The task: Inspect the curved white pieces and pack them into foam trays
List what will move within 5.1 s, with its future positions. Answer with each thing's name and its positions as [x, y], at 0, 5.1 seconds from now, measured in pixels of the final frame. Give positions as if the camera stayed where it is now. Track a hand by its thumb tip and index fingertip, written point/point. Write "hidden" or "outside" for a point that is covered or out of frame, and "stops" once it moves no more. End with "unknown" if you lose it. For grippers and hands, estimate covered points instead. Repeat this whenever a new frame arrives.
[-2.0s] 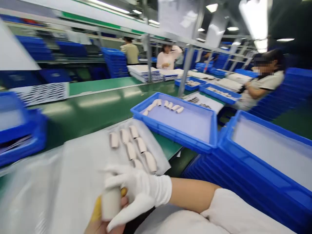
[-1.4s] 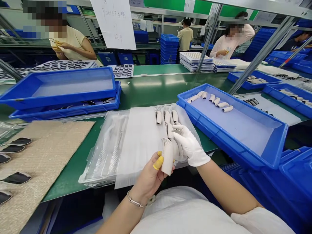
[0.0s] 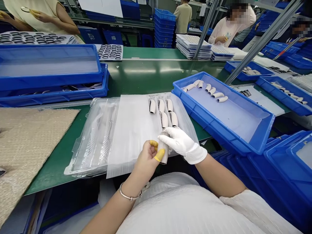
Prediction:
curved white pieces with black lining: [163, 149] [152, 121]
left hand: [166, 147]/[158, 147] [146, 136]/[152, 136]

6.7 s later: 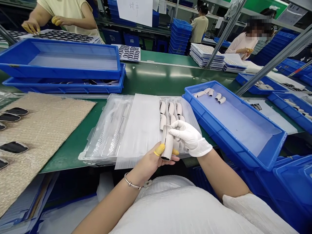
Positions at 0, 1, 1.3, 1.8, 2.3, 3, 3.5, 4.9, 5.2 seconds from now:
left hand: [165, 142]/[173, 147] [167, 145]/[171, 150] [167, 146]/[171, 148] [167, 146]/[170, 147] [169, 147]/[170, 149] [160, 142]/[172, 147] [159, 139]/[168, 143] [161, 142]/[168, 143] [165, 145]/[169, 146]
right hand: [168, 130]/[170, 130] [171, 127]/[169, 133] [170, 128]/[170, 134] [170, 129]/[171, 136] [168, 130]/[174, 138] [174, 127]/[169, 130] [161, 164]/[165, 125] [162, 160]/[162, 137] [175, 126]/[175, 121]

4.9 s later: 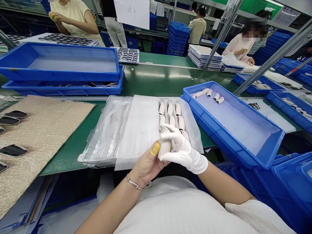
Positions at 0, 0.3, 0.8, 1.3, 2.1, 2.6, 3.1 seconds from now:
left hand: [160, 142]/[167, 143] [163, 145]/[168, 146] [168, 146]/[172, 148] [170, 148]/[168, 148] [146, 137]/[152, 141] [159, 149]/[159, 153] [157, 149]/[158, 153]
right hand: [161, 160]/[161, 137] [173, 126]/[173, 121] [168, 135]/[170, 135] [166, 136]/[169, 139] [161, 134]/[168, 135] [161, 134]/[164, 132] [164, 141]/[167, 140]

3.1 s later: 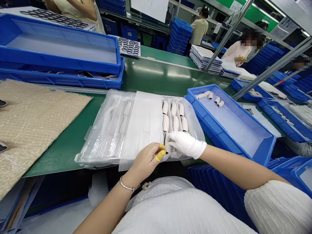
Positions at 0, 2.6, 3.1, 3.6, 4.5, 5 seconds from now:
curved white pieces with black lining: [200, 96] hidden hidden [168, 145] [170, 150] [171, 152]

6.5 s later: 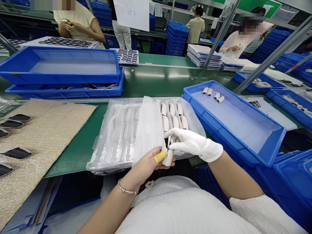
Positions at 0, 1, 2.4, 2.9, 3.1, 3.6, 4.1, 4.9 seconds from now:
curved white pieces with black lining: [169, 151] [166, 147] [168, 146] [167, 148] [167, 148] [167, 145] [168, 147] [164, 146]
left hand: [169, 150]/[172, 155] [161, 142]/[167, 150] [164, 148]/[167, 147] [171, 151]/[165, 148] [171, 151]/[164, 149] [170, 149]/[164, 147] [171, 150]/[165, 148] [158, 143]/[167, 146]
right hand: [169, 147]/[165, 139] [160, 165]/[159, 136] [168, 132]/[167, 132] [168, 134]/[168, 133] [166, 136]/[169, 138] [165, 137]/[168, 136] [170, 128]/[174, 137] [162, 143]/[164, 125]

